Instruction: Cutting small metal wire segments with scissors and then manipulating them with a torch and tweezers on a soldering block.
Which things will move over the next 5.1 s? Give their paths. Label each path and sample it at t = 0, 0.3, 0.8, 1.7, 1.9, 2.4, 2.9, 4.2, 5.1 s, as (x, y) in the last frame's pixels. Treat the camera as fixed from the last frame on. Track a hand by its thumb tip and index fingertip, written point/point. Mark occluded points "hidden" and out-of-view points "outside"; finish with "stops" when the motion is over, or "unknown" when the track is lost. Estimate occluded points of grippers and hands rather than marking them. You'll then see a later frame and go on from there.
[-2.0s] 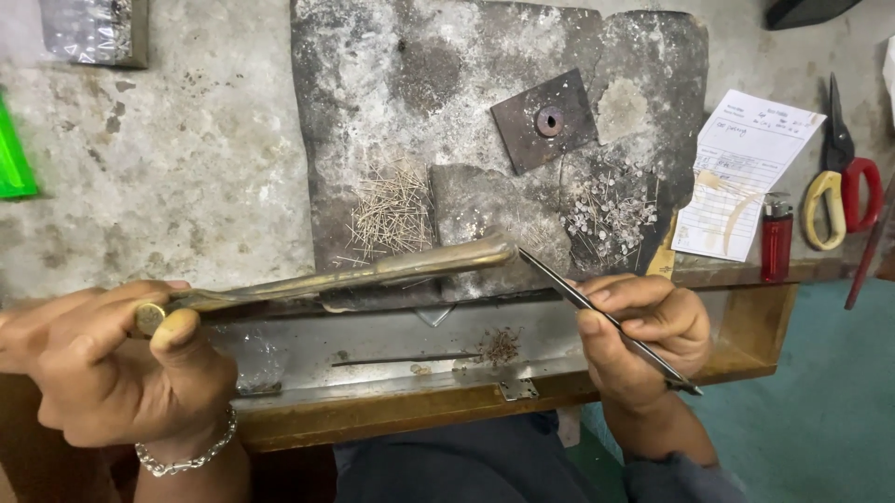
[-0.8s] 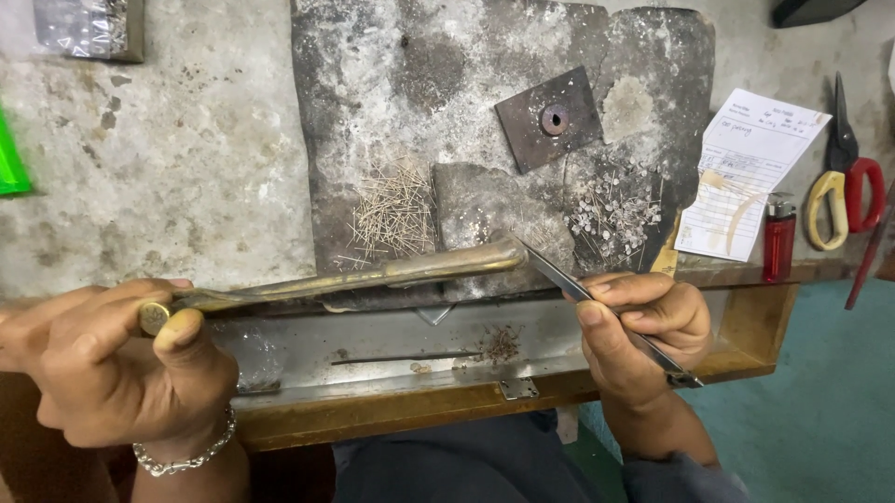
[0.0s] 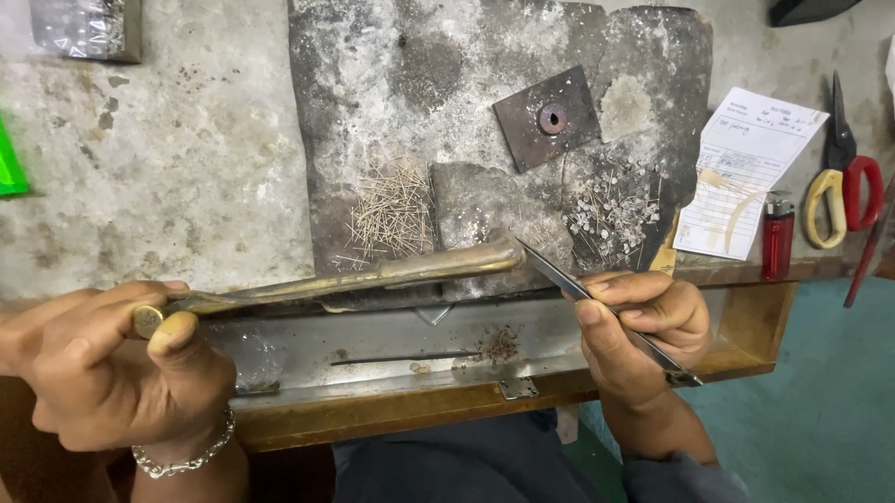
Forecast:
brass soldering torch: (324, 286) (316, 285) (323, 287) (329, 292) (329, 291) (337, 291) (355, 293) (322, 305) (329, 297)
steel tweezers: (608, 313) (609, 310) (623, 303) (653, 330) (654, 334) (630, 338) (566, 369) (607, 363) (604, 364)
left hand: (170, 322)/(143, 311) (155, 331)/(126, 318) (162, 323)/(140, 316) (173, 324)/(151, 311) (171, 322)/(149, 312) (175, 319)/(158, 311) (201, 317)/(182, 310) (155, 341)/(135, 326) (166, 326)/(159, 314)
right hand: (586, 309)/(629, 322) (596, 307)/(637, 320) (610, 297)/(650, 312) (632, 324)/(674, 330) (635, 329)/(676, 336) (602, 339)/(642, 343) (536, 364)/(574, 386) (585, 362)/(621, 373) (575, 355)/(611, 366)

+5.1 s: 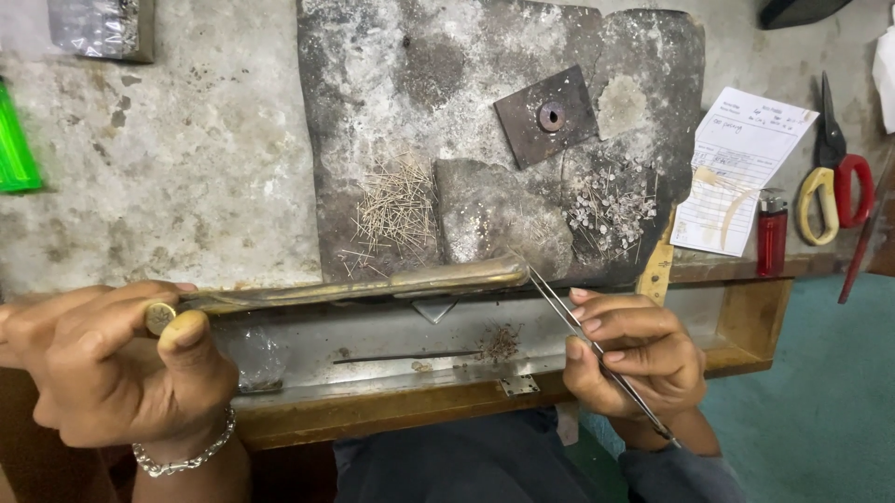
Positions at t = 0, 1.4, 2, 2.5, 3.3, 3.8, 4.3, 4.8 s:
brass soldering torch: (336, 291) (338, 286) (318, 285) (327, 287) stops
steel tweezers: (604, 356) (605, 352) (605, 322) (609, 321) (609, 320) (613, 315) (620, 304) (614, 301)
left hand: (180, 315)/(171, 306) (182, 309)/(159, 305) (166, 315)/(152, 311) (171, 311)/(150, 306) (168, 318)/(148, 308) (160, 317)/(145, 315) (170, 315)/(150, 308) (173, 316)/(153, 311)
right hand: (575, 348)/(611, 357) (574, 341)/(611, 356) (584, 323)/(626, 334) (585, 315)/(626, 326) (583, 315)/(622, 325) (600, 312)/(637, 323) (607, 298)/(646, 317) (598, 299)/(639, 311)

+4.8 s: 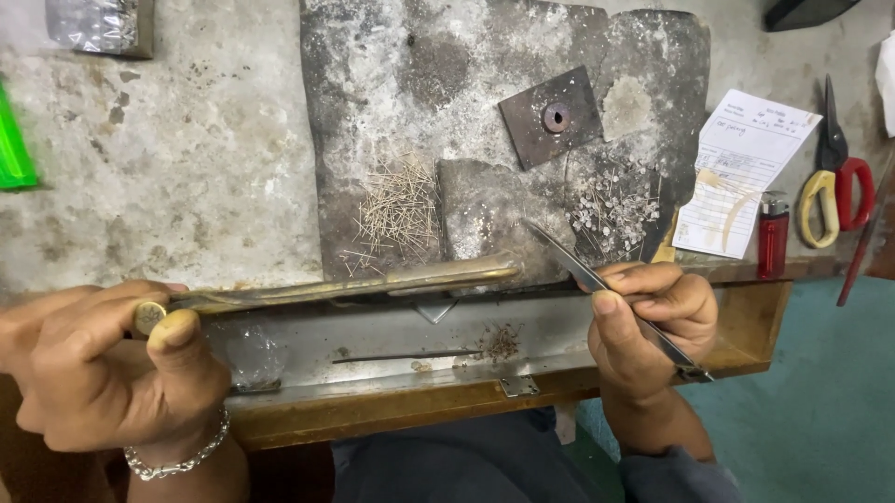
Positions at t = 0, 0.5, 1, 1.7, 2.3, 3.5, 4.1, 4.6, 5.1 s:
brass soldering torch: (327, 291) (328, 291) (330, 287) (333, 287) (327, 285) (299, 290) (317, 298) (336, 287) (323, 288)
steel tweezers: (617, 302) (616, 307) (624, 326) (619, 343) (606, 318) (604, 321) (604, 333) (608, 349) (607, 314)
left hand: (172, 315)/(151, 310) (167, 315)/(150, 310) (171, 313)/(151, 302) (176, 307)/(155, 299) (172, 313)/(162, 311) (143, 337)/(111, 326) (152, 338)/(130, 333) (182, 319)/(163, 315) (161, 326)/(145, 323)
right hand: (600, 300)/(642, 312) (602, 302)/(644, 316) (603, 324)/(649, 335) (593, 340)/(629, 347) (592, 321)/(636, 331) (586, 323)/(629, 333) (581, 336)/(620, 347) (588, 356)/(630, 363) (588, 310)/(632, 320)

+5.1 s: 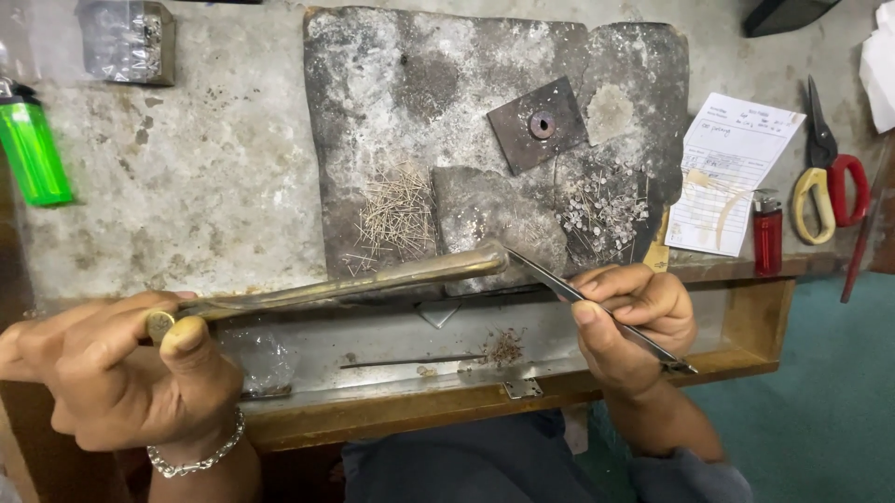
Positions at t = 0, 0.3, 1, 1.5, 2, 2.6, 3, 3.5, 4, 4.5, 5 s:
brass soldering torch: (327, 291) (329, 290) (329, 288) (323, 293) (322, 292) (322, 290) (324, 294) (330, 296) (304, 296) (311, 297) (313, 296)
steel tweezers: (600, 312) (601, 312) (601, 313) (617, 302) (609, 298) (613, 319) (608, 337) (603, 345) (587, 311) stops
left hand: (180, 324)/(165, 324) (182, 319)/(168, 319) (185, 322)/(174, 315) (171, 325)/(160, 320) (174, 322)/(156, 320) (172, 321)/(156, 320) (176, 324)/(162, 320) (186, 325)/(166, 319) (154, 327)/(130, 324) (157, 334)/(137, 324) (158, 329)/(141, 319)
right hand: (581, 308)/(624, 317) (579, 309)/(621, 318) (579, 310)/(621, 319) (600, 301)/(645, 310) (593, 300)/(633, 304) (591, 320)/(636, 327) (586, 338)/(627, 347) (583, 349)/(622, 355) (575, 312)/(617, 321) stops

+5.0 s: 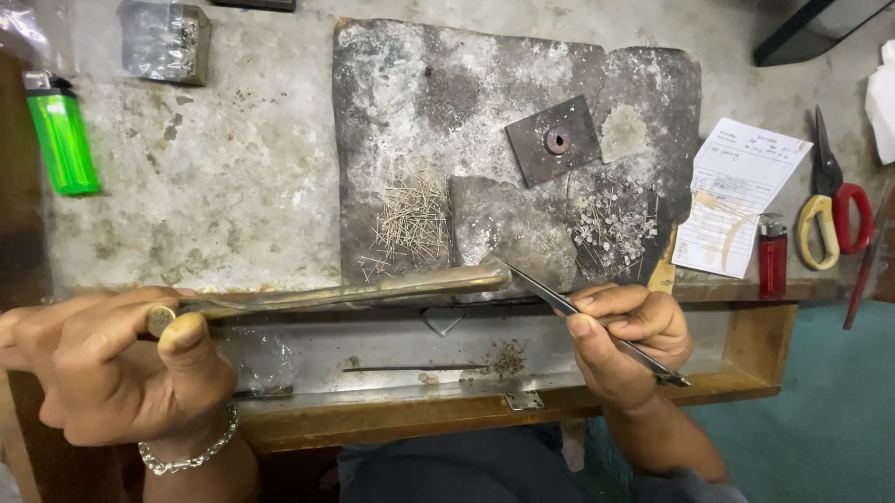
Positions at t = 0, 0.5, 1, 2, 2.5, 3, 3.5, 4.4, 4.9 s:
steel tweezers: (593, 323) (597, 325) (598, 324) (614, 312) (637, 330) (627, 345) (626, 351) (660, 352) (636, 349)
right hand: (579, 322)/(618, 334) (578, 321)/(619, 333) (582, 323)/(621, 333) (599, 313)/(641, 321) (618, 328)/(663, 341) (600, 341)/(640, 354) (597, 346)/(637, 361) (628, 356)/(671, 352) (607, 347)/(650, 352)

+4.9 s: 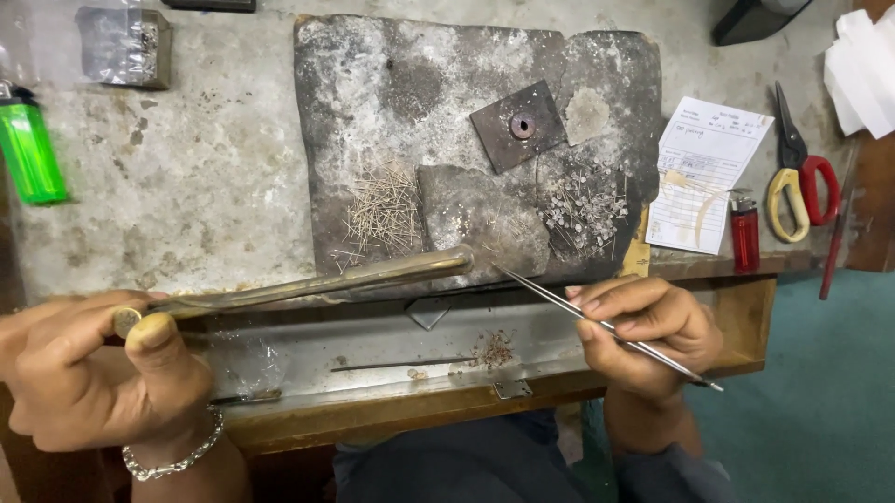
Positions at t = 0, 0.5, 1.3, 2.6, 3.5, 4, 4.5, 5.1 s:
steel tweezers: (607, 328) (591, 336) (576, 329) (572, 308) (573, 308) (573, 308) (605, 293) (598, 290)
left hand: (145, 318)/(125, 316) (145, 320)/(130, 318) (156, 311)/(135, 310) (132, 315)/(116, 315) (141, 316)/(121, 315) (138, 315)/(118, 316) (135, 316)/(143, 322) (139, 316)/(137, 325)
right hand: (581, 329)/(620, 330) (562, 335)/(602, 343) (558, 332)/(596, 335) (551, 307)/(588, 312) (551, 308)/(588, 312) (552, 307)/(592, 312) (595, 291)/(632, 297) (581, 289)/(621, 293)

